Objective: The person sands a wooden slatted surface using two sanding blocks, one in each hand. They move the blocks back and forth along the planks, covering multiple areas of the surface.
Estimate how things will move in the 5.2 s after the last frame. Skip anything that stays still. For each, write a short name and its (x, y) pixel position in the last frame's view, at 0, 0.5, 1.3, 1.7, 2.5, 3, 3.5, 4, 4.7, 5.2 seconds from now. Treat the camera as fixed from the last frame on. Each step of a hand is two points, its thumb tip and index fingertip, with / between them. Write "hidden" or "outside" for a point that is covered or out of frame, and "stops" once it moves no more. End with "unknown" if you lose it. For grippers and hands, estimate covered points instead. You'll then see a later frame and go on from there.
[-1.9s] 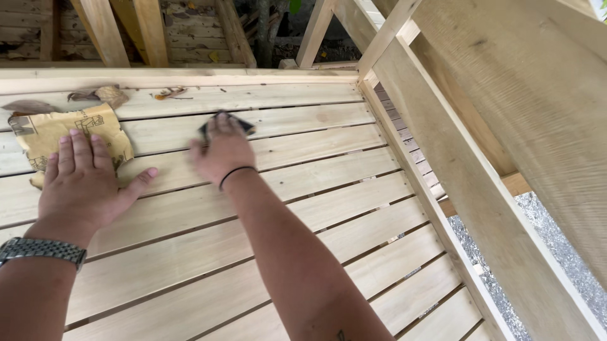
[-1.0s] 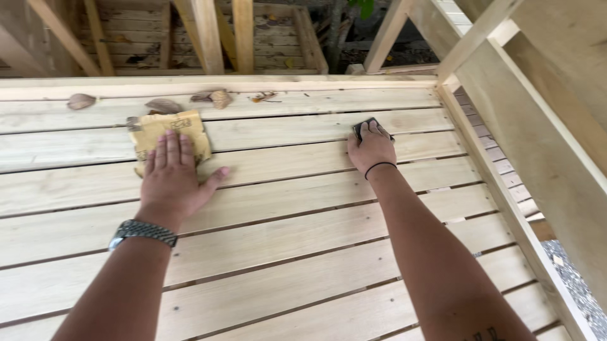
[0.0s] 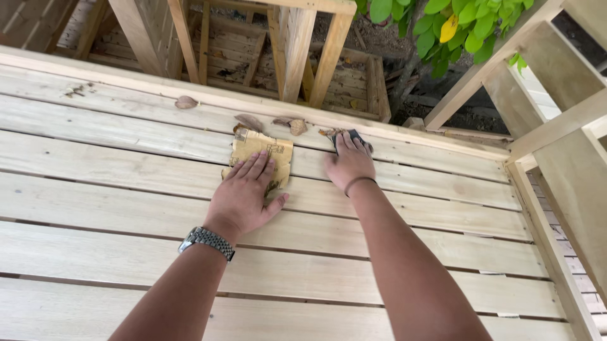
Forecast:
tan sandpaper sheet: (261, 161) (255, 160) (262, 162) (261, 161) (262, 161) (256, 160) (281, 165) (298, 172) (254, 159) (254, 159)
folded black sandpaper: (350, 143) (296, 133) (364, 148) (314, 147) (355, 140) (316, 162) (332, 172) (404, 181) (358, 177) (349, 175)
long purplish dry leaf: (249, 122) (263, 112) (240, 106) (240, 106) (240, 106) (240, 106) (240, 106) (240, 106) (240, 106) (124, 87)
narrow dark dry leaf: (283, 121) (256, 123) (243, 117) (243, 117) (243, 117) (243, 117) (243, 117) (243, 117) (243, 117) (210, 123)
curled tan dry leaf: (298, 126) (276, 122) (241, 120) (241, 120) (241, 120) (241, 120) (241, 120) (303, 135) (152, 130) outside
reddish-brown dry leaf: hidden hidden hidden hidden hidden hidden hidden (319, 140) (341, 139) outside
left hand: (288, 192)/(271, 156) (283, 196)/(271, 164) (281, 195)/(271, 159) (280, 195)/(270, 159) (283, 195)/(271, 157) (280, 191)/(268, 155) (309, 195)/(294, 161) (335, 207)/(316, 167) (366, 168)/(362, 148) (197, 106)/(155, 94)
right hand: (333, 153)/(345, 134) (270, 141)/(277, 127) (351, 156)/(358, 142) (304, 161)/(316, 146) (345, 148)/(350, 132) (304, 180)/(312, 161) (319, 191)/(330, 171) (376, 188)/(392, 174) (333, 195)/(342, 174) (331, 194)/(343, 172)

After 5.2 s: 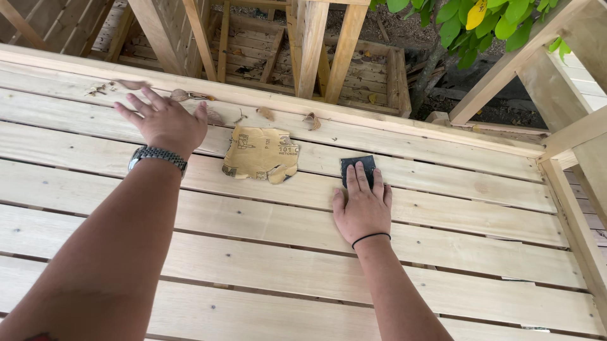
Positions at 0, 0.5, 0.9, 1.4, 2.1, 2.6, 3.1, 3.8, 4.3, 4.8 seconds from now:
tan sandpaper sheet: (261, 154) (261, 154) (260, 150) (208, 145) (277, 151) (318, 166) (293, 175) (327, 188) (349, 194) (364, 200)
folded black sandpaper: (358, 171) (358, 171) (359, 170) (346, 161) (328, 151) (365, 176) (429, 197) (392, 199) (419, 202) (471, 213)
long purplish dry leaf: (133, 84) (53, 102) stops
narrow dark dry leaf: (213, 117) (79, 125) stops
left hand: (203, 102)/(164, 90) (249, 115)/(244, 113) (302, 173)/(304, 145) (246, 154)/(241, 130) (305, 165)/(302, 138) (337, 189)/(337, 161) (320, 194)/(316, 163) (372, 219)/(354, 183) (393, 236)/(374, 194) (414, 242)/(393, 199)
right hand: (339, 190)/(353, 168) (339, 191)/(352, 169) (336, 188)/(351, 165) (315, 171)/(341, 152) (313, 168)/(321, 151) (352, 195)/(362, 176) (403, 212)/(421, 193) (372, 223)/(389, 201) (404, 226)/(419, 203) (445, 231)/(463, 213)

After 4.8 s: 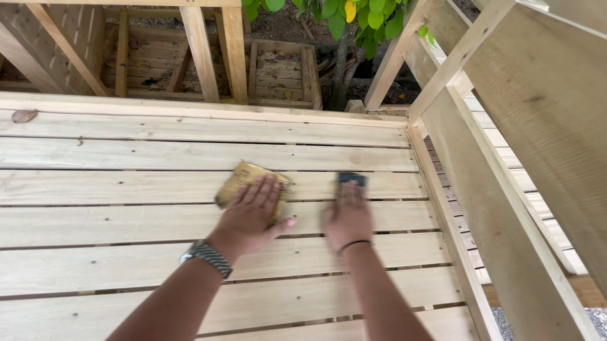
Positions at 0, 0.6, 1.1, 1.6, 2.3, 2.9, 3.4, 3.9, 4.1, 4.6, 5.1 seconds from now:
tan sandpaper sheet: (252, 189) (293, 191) (293, 180) (257, 187) (261, 229) (265, 217) (244, 209) (133, 222) (231, 236) (183, 263) (213, 266)
folded black sandpaper: (352, 185) (341, 187) (334, 174) (346, 186) (311, 217) (319, 207) (294, 201) (395, 211) (283, 224) (367, 238) (324, 254)
left hand: (290, 218)/(276, 183) (323, 222)/(309, 189) (324, 204)/(312, 177) (294, 212)/(283, 182) (291, 258)/(286, 225) (291, 242)/(285, 213) (272, 233)/(269, 205) (176, 234)/(165, 204) (262, 267)/(257, 232) (224, 283)/(212, 245) (240, 279)/(239, 253)
right hand: (331, 205)/(348, 187) (331, 212)/(343, 191) (330, 195)/(337, 174) (331, 209)/(343, 189) (303, 251)/(311, 225) (319, 240)/(324, 215) (283, 233)/(291, 207) (382, 229)/(396, 207) (272, 264)/(281, 234) (344, 265)/(365, 241) (323, 276)/(327, 253)

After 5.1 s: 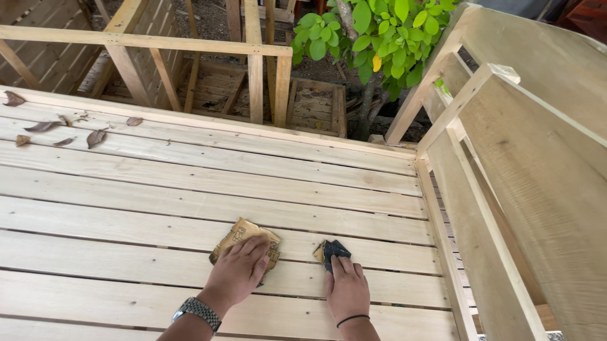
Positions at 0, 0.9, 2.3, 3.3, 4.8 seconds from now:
tan sandpaper sheet: (246, 246) (214, 247) (247, 246) stops
folded black sandpaper: (333, 254) (425, 267) (352, 249) (342, 262) (344, 268)
left hand: (266, 258)/(265, 241) (241, 249)/(225, 221) (270, 255)/(258, 224) (269, 253)/(256, 223) (275, 257)/(259, 226)
right hand: (330, 271)/(335, 254) (393, 261)/(414, 251) (341, 264)/(346, 250) (334, 273)/(369, 254) (325, 275)/(346, 249)

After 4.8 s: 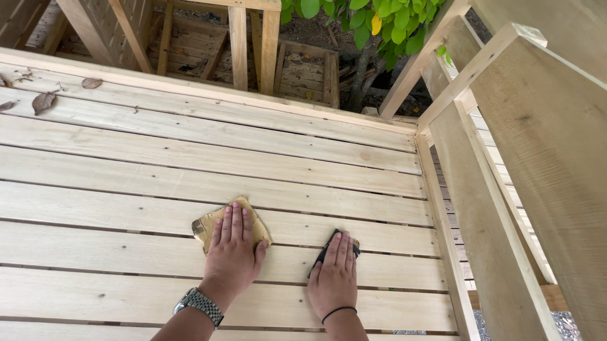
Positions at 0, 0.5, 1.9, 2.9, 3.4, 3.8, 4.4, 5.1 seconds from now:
tan sandpaper sheet: (230, 227) (251, 227) (219, 223) (164, 226) (135, 227) (229, 230) (214, 235) (175, 228)
folded black sandpaper: (339, 250) (309, 237) (321, 227) (413, 237) (382, 232) (297, 227) (318, 227) (387, 233)
left hand: (265, 240)/(246, 206) (278, 243)/(269, 210) (251, 230)/(243, 196) (195, 224)/(188, 197) (179, 219)/(168, 192) (255, 241)/(252, 211) (244, 244)/(243, 211) (203, 232)/(201, 200)
right hand: (319, 257)/(341, 231) (281, 252)/(301, 226) (296, 238)/(316, 213) (395, 237)/(415, 220) (355, 235)/(375, 215) (283, 249)/(296, 222) (304, 251)/(316, 224) (366, 245)/(380, 223)

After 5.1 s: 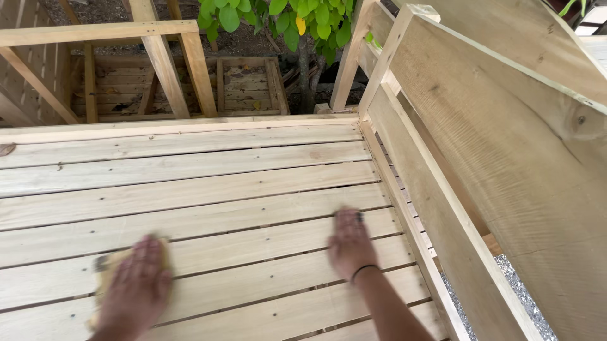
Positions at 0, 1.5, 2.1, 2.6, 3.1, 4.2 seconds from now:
tan sandpaper sheet: (133, 275) (173, 312) (195, 304) (95, 333) (136, 331) outside
folded black sandpaper: (349, 221) (340, 272) (330, 265) (412, 276) (361, 296) outside
left hand: (166, 271)/(156, 238) (210, 306)/(192, 276) (224, 310)/(212, 276) (138, 330)/(117, 299) outside/(164, 304) outside
right hand: (332, 237)/(340, 212) (319, 293)/(335, 264) (310, 289)/(324, 260) (380, 276)/(398, 253) (337, 322)/(348, 287) outside

